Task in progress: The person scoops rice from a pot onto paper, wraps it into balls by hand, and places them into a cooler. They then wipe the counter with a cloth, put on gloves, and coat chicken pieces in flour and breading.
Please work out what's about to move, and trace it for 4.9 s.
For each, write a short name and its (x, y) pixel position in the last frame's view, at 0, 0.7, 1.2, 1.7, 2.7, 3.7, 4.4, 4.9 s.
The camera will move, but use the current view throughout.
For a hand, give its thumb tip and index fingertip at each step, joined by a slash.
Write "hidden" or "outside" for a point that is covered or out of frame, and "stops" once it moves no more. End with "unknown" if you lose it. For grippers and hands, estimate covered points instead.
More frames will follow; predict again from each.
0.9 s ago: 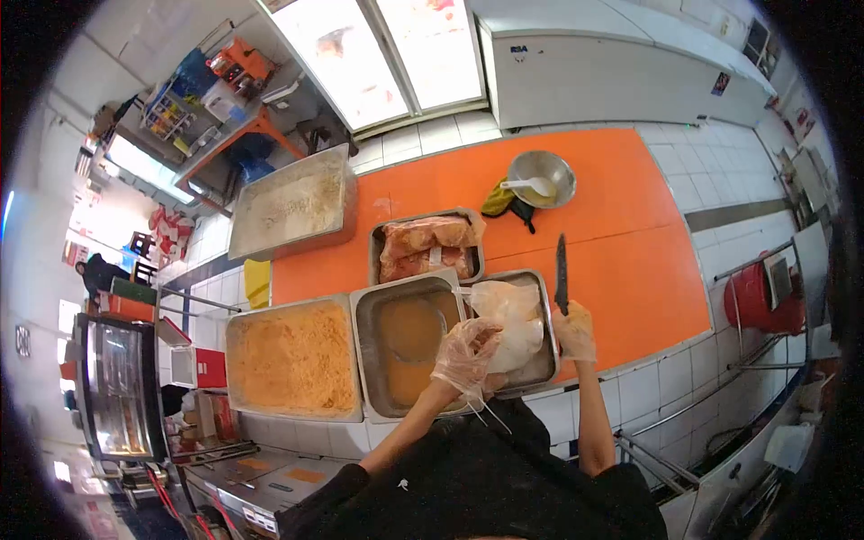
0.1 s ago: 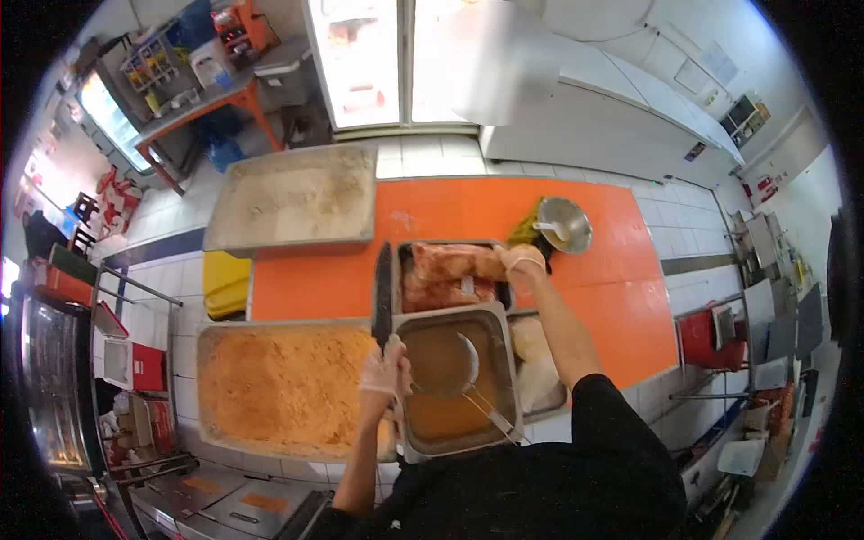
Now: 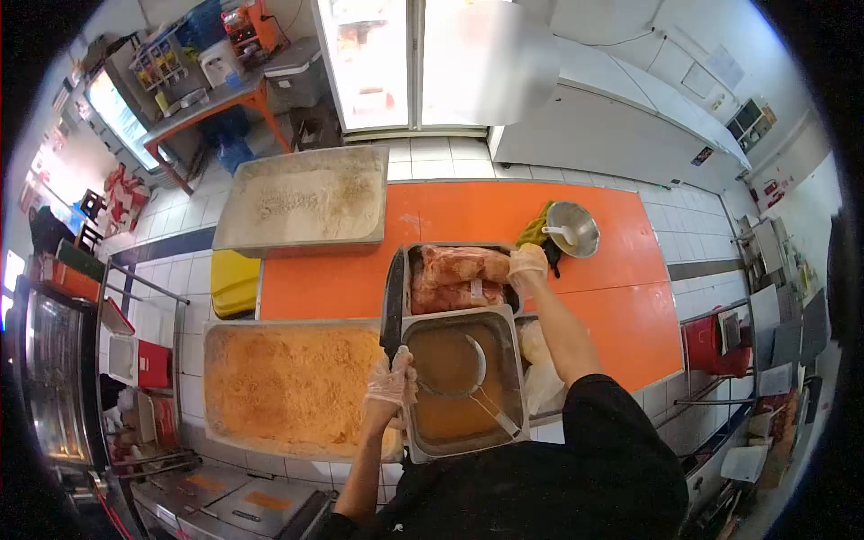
black knife: (393, 310) (433, 308) (476, 302) (490, 278) (435, 263) (413, 271) stops
plastic bag of raw chicken: (464, 265) (479, 248) (514, 275) (517, 274) (510, 272) (525, 278) (531, 264) (520, 254)
left hand: (408, 350)/(408, 357) (435, 336)/(433, 364) (479, 338)/(471, 345) (482, 312)/(473, 304) (426, 266)/(411, 269) (530, 295)/(528, 280) (534, 271)/(533, 270) (533, 268)/(529, 270)
right hand: (509, 262)/(519, 267) (487, 226)/(475, 200) (511, 258)/(505, 239) (501, 286)/(501, 259) (530, 280)/(532, 263) (566, 216)/(568, 213) (524, 257)/(525, 240) (523, 232)/(512, 221)

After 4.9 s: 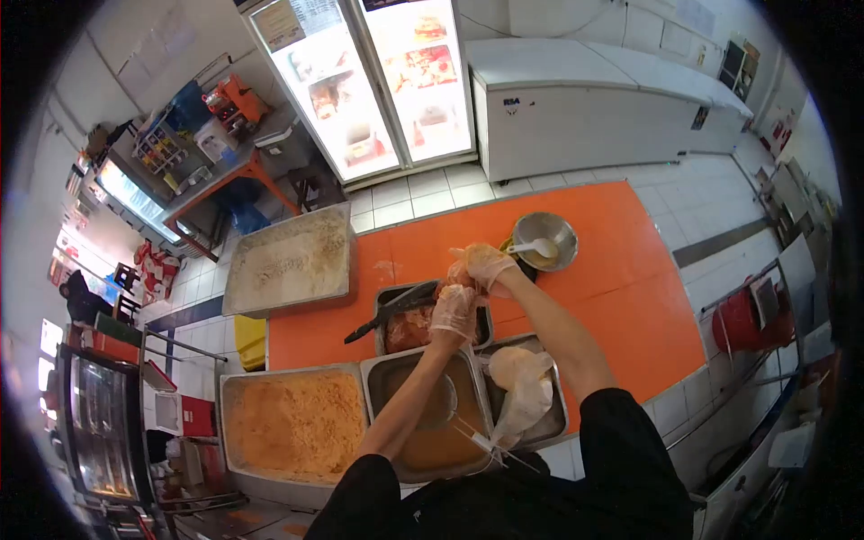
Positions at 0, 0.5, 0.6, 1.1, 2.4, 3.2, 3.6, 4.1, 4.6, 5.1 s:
plastic bag of raw chicken: (462, 285) (466, 301) (470, 305) (461, 302) (439, 296) (435, 293) (363, 302) (288, 443) (276, 440) (263, 430)
raw chicken piece: hidden hidden hidden hidden (329, 486) (322, 425) stops
left hand: (477, 296)/(475, 298) (470, 306)/(468, 299) (466, 310)/(462, 292) (467, 300)/(454, 280) (247, 467)/(250, 443) (406, 387)/(403, 374) (354, 372)/(382, 350) (253, 455)/(268, 431) (252, 435)/(255, 436) (241, 416)/(234, 417)
right hand: (470, 260)/(459, 251) (478, 290)/(479, 279) (477, 302)/(478, 283) (467, 298)/(467, 286) (474, 312)/(473, 293) (455, 278)/(450, 256) (389, 303)/(390, 264) (308, 424)/(310, 413) (300, 425)/(292, 426) (303, 429)/(294, 437)

